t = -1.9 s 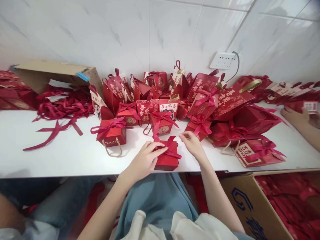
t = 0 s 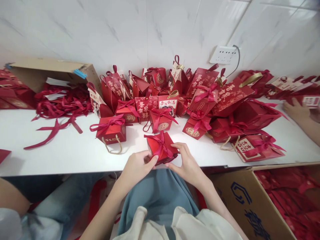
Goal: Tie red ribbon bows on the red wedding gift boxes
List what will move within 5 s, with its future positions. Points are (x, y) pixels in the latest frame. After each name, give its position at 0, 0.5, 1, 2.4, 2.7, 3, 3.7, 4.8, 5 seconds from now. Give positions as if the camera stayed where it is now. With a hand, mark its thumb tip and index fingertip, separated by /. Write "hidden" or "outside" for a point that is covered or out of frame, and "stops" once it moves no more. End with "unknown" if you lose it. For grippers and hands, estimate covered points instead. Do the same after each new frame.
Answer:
red gift box with ribbon bow and red cord handle: (162, 148) (159, 152) (159, 150) (161, 154) stops
left hand: (159, 157)/(153, 166) (173, 188)/(172, 201) (146, 146)/(140, 159) (152, 152)/(149, 153) (151, 148)/(153, 151) (159, 147)/(151, 151) (154, 143)/(155, 141) (151, 145)/(148, 146) (149, 146)/(146, 147)
right hand: (168, 161)/(171, 146) (177, 150)/(168, 144) (165, 157)/(168, 138) (165, 167)/(164, 141) (165, 167)/(163, 142) stops

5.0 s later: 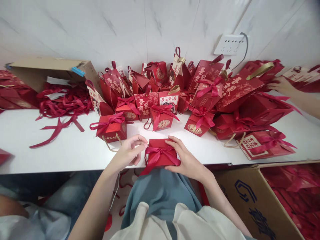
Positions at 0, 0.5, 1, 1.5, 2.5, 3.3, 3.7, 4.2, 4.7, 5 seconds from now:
red gift box with ribbon bow and red cord handle: (162, 153) (162, 155) (169, 152) (178, 155) (186, 160) (183, 160) (187, 160) (187, 159) (189, 161) (193, 161)
left hand: (149, 145)/(146, 145) (147, 144)/(143, 152) (166, 168)/(168, 170) (180, 187)/(179, 185) (190, 188)/(188, 189) (185, 191)/(186, 192) (164, 162)/(164, 169) (165, 154)/(165, 155) (191, 187)/(192, 188) (195, 193)/(197, 193)
right hand: (167, 167)/(164, 142) (167, 167)/(165, 142) (171, 166)/(188, 137) (178, 177)/(211, 144) (185, 180)/(221, 149) (183, 179)/(220, 152) (185, 177)/(223, 151) (186, 173)/(220, 148) (188, 180)/(226, 151) (191, 182)/(233, 156)

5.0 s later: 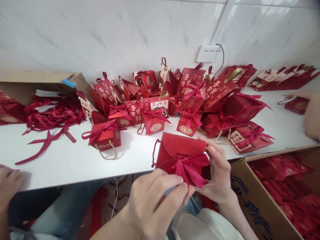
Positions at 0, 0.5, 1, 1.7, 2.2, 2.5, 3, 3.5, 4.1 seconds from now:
red gift box with ribbon bow and red cord handle: (181, 157) (182, 158) (204, 156) (290, 169) (254, 166) (269, 168) (289, 193) outside outside
left hand: (184, 186)/(184, 186) (185, 189)/(185, 188) (165, 143)/(164, 147) (177, 157)/(194, 151) (178, 157)/(193, 152) (180, 158)/(193, 152) (262, 171)/(264, 171) outside (283, 192)/(271, 190)
right hand: (182, 178)/(211, 148) (184, 178)/(212, 150) (203, 173)/(245, 144) outside/(282, 165) (311, 184)/(270, 162) (248, 183)/outside (258, 202)/outside (308, 229)/outside outside

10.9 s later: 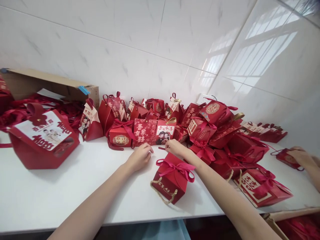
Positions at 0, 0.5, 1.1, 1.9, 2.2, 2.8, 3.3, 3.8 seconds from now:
red gift box with gold rope handle: (171, 179) (171, 179) (155, 156) (156, 152) (155, 152) (157, 157) (165, 155) (165, 151)
short dark red strip: (163, 149) (179, 146) stops
left hand: (148, 153)/(153, 155) (158, 148)/(148, 166) (149, 152)/(141, 170) (151, 144)/(143, 155) (147, 141)/(142, 149) (122, 128)/(112, 140) (151, 86)/(151, 97) unknown
right hand: (168, 149)/(165, 152) (188, 155)/(195, 171) (164, 142)/(168, 150) (168, 146)/(172, 156) (171, 144)/(173, 151) (190, 140)/(193, 146) (202, 97)/(196, 100) (209, 140)/(198, 146)

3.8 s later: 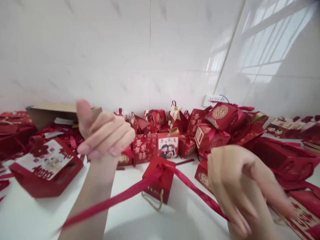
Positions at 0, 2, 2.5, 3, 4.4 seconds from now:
right hand: (205, 170)/(197, 174) (168, 165)/(171, 165) (169, 163)/(170, 163) (169, 162)/(168, 163) (165, 159)/(168, 160)

